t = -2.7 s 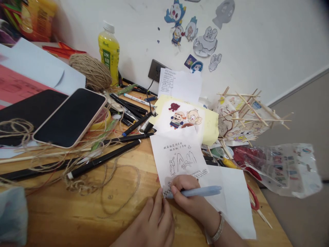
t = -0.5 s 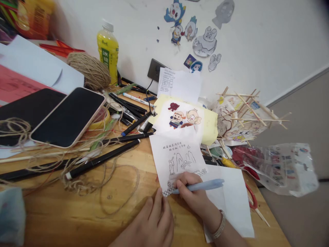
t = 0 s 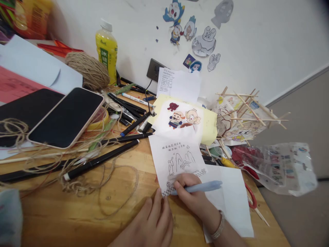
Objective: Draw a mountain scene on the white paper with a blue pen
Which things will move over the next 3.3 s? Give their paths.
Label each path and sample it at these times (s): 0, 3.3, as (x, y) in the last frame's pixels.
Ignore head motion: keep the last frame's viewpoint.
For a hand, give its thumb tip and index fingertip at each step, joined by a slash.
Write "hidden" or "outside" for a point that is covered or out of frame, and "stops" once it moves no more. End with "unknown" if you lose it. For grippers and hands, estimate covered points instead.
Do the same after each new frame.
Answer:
light blue pen: (196, 188) (221, 200)
white paper with mountain drawing: (177, 161) (162, 171)
left hand: (170, 231)/(171, 213) (175, 241)/(178, 226)
right hand: (174, 180)/(184, 196) (191, 186)/(194, 188)

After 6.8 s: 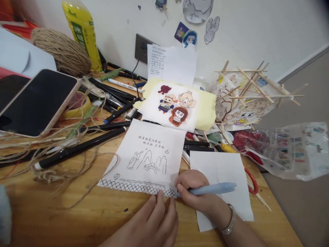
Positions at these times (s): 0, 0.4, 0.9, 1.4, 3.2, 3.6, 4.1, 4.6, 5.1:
light blue pen: (206, 190) (206, 188) (206, 188) (208, 186) (215, 178) (191, 175) (198, 178) (201, 178) (216, 175)
white paper with mountain drawing: (147, 160) (147, 160) (147, 160) (147, 160) (152, 162) (151, 158) (156, 154) (158, 151) (164, 149)
left hand: (172, 229)/(176, 214) (171, 233)/(176, 214) (171, 238)/(176, 215) (171, 243)/(177, 216) (170, 217)/(169, 214) (125, 145)/(122, 139) (130, 146)/(128, 138) (138, 139)/(136, 134) (137, 133)/(137, 128)
right hand: (174, 184)/(190, 197) (175, 183)/(192, 197) (176, 181)/(189, 197) (177, 180)/(190, 197) (196, 153)/(192, 152) (183, 158)/(179, 153) (187, 156)/(186, 152) (190, 155)/(190, 151) (200, 154)/(203, 147)

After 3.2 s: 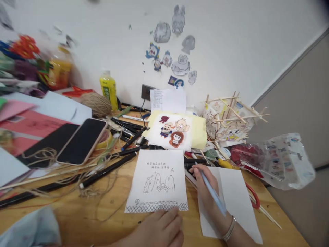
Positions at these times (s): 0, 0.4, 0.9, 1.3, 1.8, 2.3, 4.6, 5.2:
light blue pen: (212, 191) (193, 190) (198, 193) (200, 192) (212, 187) (215, 185) (201, 195) (201, 196)
white paper with mountain drawing: (159, 180) (157, 178) (161, 174) (163, 171) (168, 168) (167, 169) (155, 176) (155, 176)
left hand: (177, 231)/(176, 230) (137, 167)/(134, 162) (140, 168)/(138, 161) (146, 161)/(145, 156) (146, 156)/(146, 151) (145, 155)/(145, 150) unknown
right hand: (194, 169)/(191, 169) (185, 175)/(181, 170) (187, 173)/(186, 169) (188, 171)/(188, 168) (196, 169)/(198, 163) (199, 169)/(200, 163) (177, 187)/(187, 202) (175, 188)/(187, 203)

